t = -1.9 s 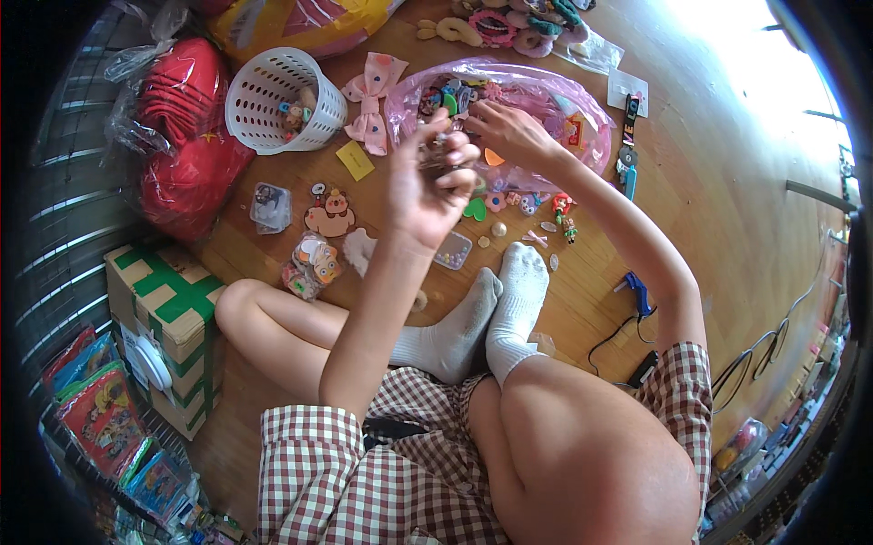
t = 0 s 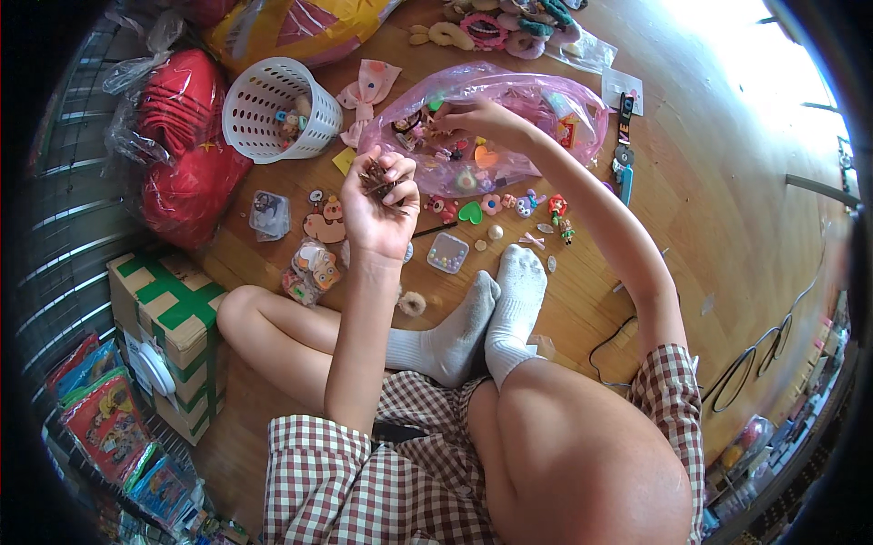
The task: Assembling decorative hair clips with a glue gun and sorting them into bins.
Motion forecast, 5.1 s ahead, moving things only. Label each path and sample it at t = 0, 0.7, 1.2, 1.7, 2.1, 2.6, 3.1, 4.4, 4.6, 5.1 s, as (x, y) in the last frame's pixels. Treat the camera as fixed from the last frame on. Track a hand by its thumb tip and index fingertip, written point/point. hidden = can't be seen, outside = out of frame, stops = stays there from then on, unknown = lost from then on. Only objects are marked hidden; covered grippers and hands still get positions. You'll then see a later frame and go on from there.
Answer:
bunch of metal hair clips: (379, 183) (389, 185) (462, 148) (422, 170) (394, 202) (376, 192) (374, 198) (442, 182) (432, 194) (447, 200)
left hand: (370, 149)/(371, 166) (377, 150)/(385, 157) (469, 154)/(475, 131) (427, 146)/(445, 149) (396, 170)/(417, 161) (372, 162)/(379, 167) (367, 172)/(375, 157) (438, 151)/(447, 157) (434, 165)/(441, 174) (447, 171)/(457, 176)
right hand: (439, 126)/(432, 129) (471, 103)/(448, 114) (479, 112)/(441, 112) (497, 100)/(495, 109) (456, 149)/(460, 140) (456, 114)/(447, 125) (424, 147)/(413, 136) (464, 120)/(459, 124) (475, 117)/(472, 121) (454, 140)/(453, 132)

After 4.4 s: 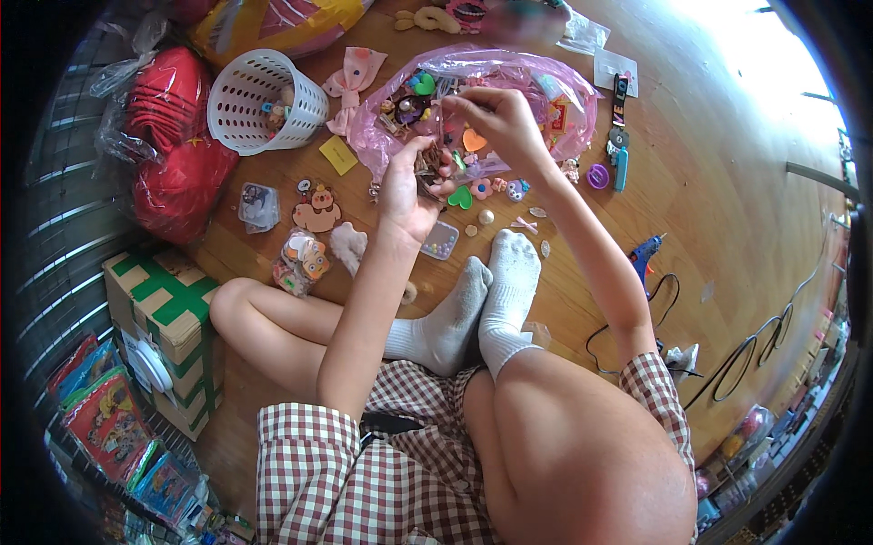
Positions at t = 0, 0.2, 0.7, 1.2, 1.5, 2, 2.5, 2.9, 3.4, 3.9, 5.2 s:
bunch of metal hair clips: (430, 166) (420, 178) (436, 184) (358, 213) (365, 211) (380, 196) (420, 170) (432, 177) (358, 205) (364, 203) (484, 165)
left hand: (425, 135)/(434, 141) (421, 149)/(428, 158) (436, 155)/(445, 160) (357, 180)/(369, 181) (357, 179)/(368, 190) (375, 164)/(385, 183) (422, 135)/(431, 144) (439, 138)/(451, 138) (359, 168)/(375, 158) (366, 168)/(380, 160) (451, 139)/(470, 111)
right hand: (451, 103)/(446, 107) (462, 100)/(460, 104) (440, 122)/(439, 115) (412, 135)/(411, 128) (406, 131)/(413, 125) (468, 94)/(454, 103) (486, 117)/(476, 114) (478, 110)/(459, 129) (416, 109)/(419, 106) (457, 103)/(450, 111) (545, 128)/(517, 142)

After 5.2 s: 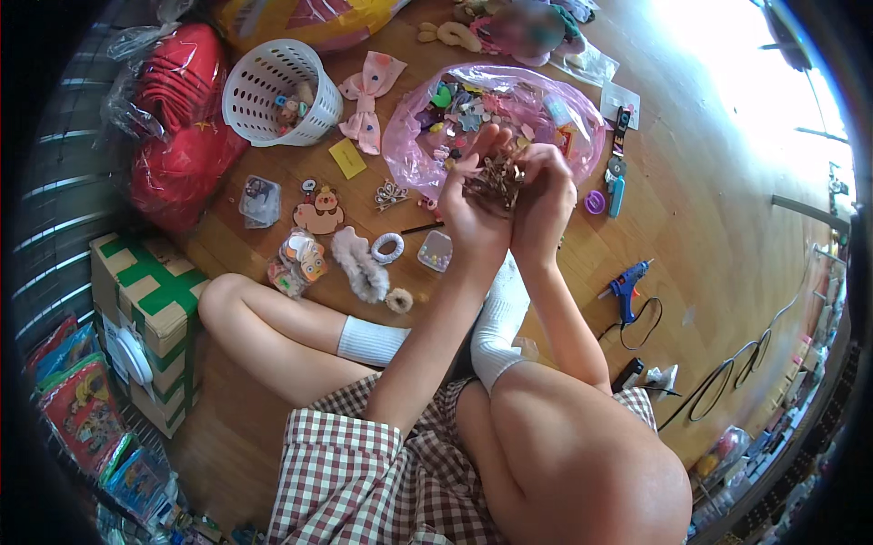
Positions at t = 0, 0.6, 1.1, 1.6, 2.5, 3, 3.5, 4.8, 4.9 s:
bunch of metal hair clips: (495, 184) (488, 210) (428, 226) (421, 228) (427, 231) (424, 233) (424, 233) (430, 238) (432, 236)
left hand: (465, 156)/(486, 131) (472, 177)/(494, 167) (418, 190)/(434, 183) (410, 195)/(426, 188) (414, 198)/(432, 192) (414, 198)/(432, 193) (413, 199)/(431, 193) (419, 199)/(436, 196) (422, 198)/(440, 194)
right hand: (556, 154)/(529, 165) (527, 162)/(522, 156) (486, 126)/(488, 106) (462, 132)/(457, 122) (454, 136)/(455, 123) (493, 85)/(491, 106) (463, 122)/(456, 118) (493, 159)/(503, 154) (507, 133)/(511, 137)

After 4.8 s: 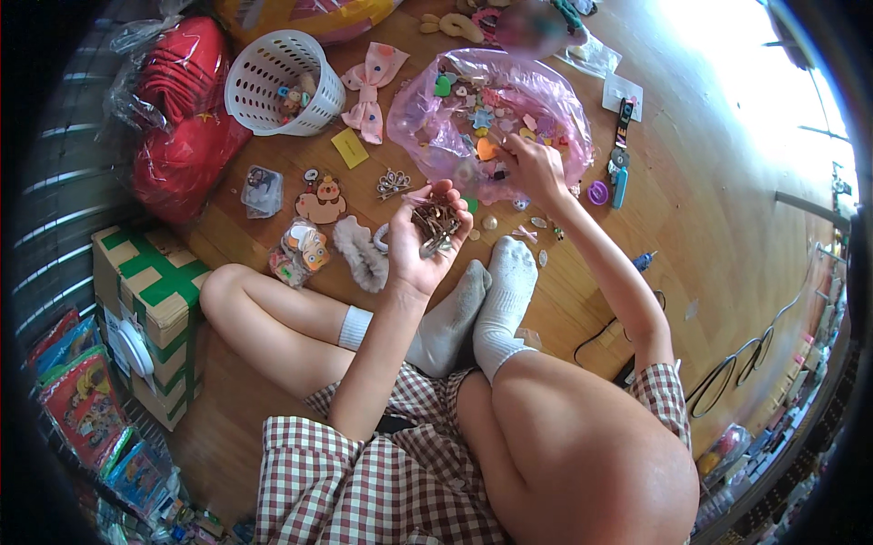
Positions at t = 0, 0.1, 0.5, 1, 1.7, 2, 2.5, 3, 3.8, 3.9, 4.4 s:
bunch of metal hair clips: (435, 225) (438, 223) (440, 222) (429, 226) (447, 225) (441, 223) (433, 227) (457, 176) (427, 108) (427, 112) (417, 133)
pink plastic bag of charms: (491, 125) (491, 123) (496, 124) (490, 123) (508, 121) (508, 121) (497, 119) (501, 113) (514, 118) (509, 119) (502, 120)
left hand: (424, 186)/(442, 183) (428, 185)/(446, 182) (429, 189)/(447, 185) (418, 190)/(436, 187) (427, 190)/(445, 187) (428, 188)/(446, 185) (421, 190)/(438, 187) (449, 139)/(476, 125) (415, 67)/(440, 43) (414, 71)/(438, 43) (412, 86)/(433, 59)
right hand: (500, 149)/(510, 144) (514, 123)/(518, 127) (487, 84)/(495, 94) (499, 72)/(496, 78) (484, 87)/(487, 92) (475, 86)/(489, 84) (527, 35)/(520, 44) (525, 71)/(523, 70) (543, 94)/(539, 95) (527, 101)/(530, 100) (513, 72)/(510, 80)

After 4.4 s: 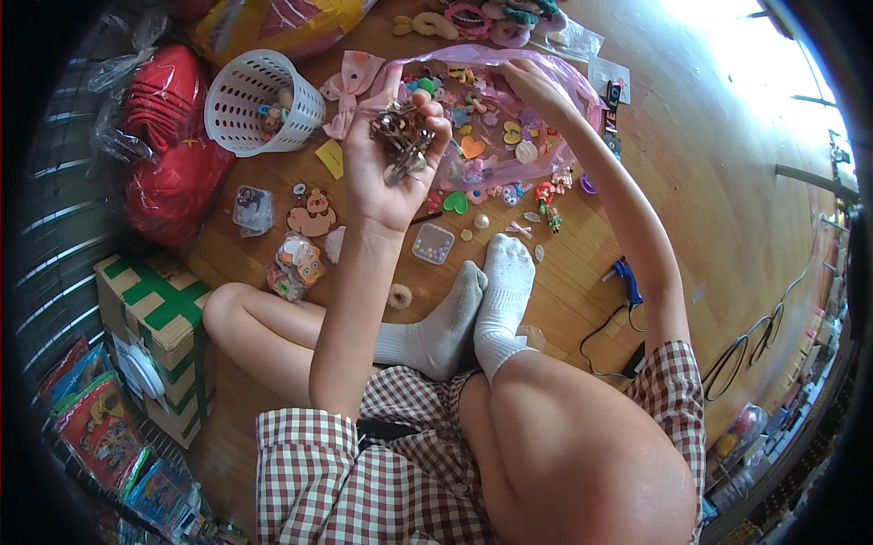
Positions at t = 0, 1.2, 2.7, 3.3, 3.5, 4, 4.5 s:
bunch of metal hair clips: (401, 139) (405, 201) (421, 163) (426, 175) stops
left hand: (390, 93)/(412, 62) (394, 157)/(421, 122) (402, 125)/(418, 98) (410, 133)/(428, 106) (412, 138)/(429, 110) (418, 140)/(441, 112) (418, 142)/(441, 114)
right hand: (498, 66)/(498, 75) (491, 70)/(480, 75) (516, 48)/(511, 60) (485, 129)/(488, 108) (493, 134)/(492, 118) (508, 68)/(502, 90) (473, 102)/(459, 91)

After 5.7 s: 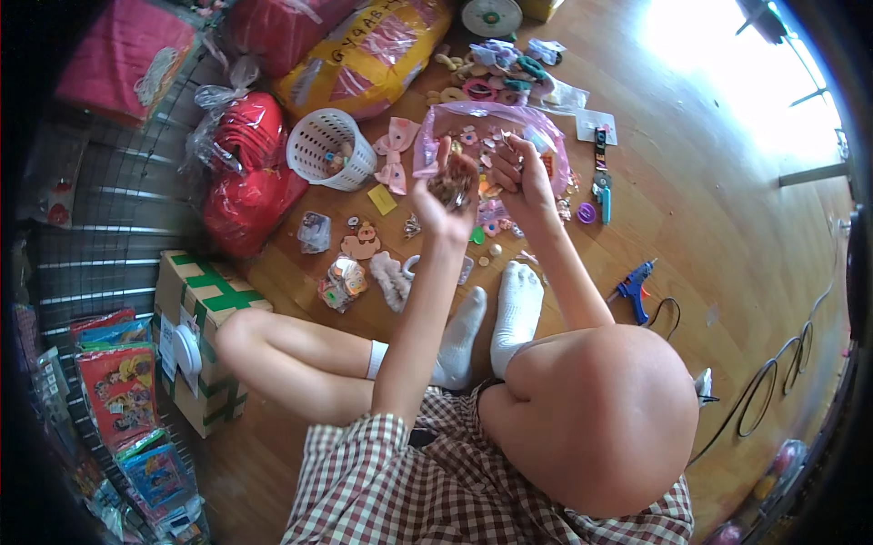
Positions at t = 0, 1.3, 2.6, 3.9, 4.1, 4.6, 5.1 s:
bunch of metal hair clips: (453, 187) hidden hidden (153, 410) (150, 430) hidden hidden

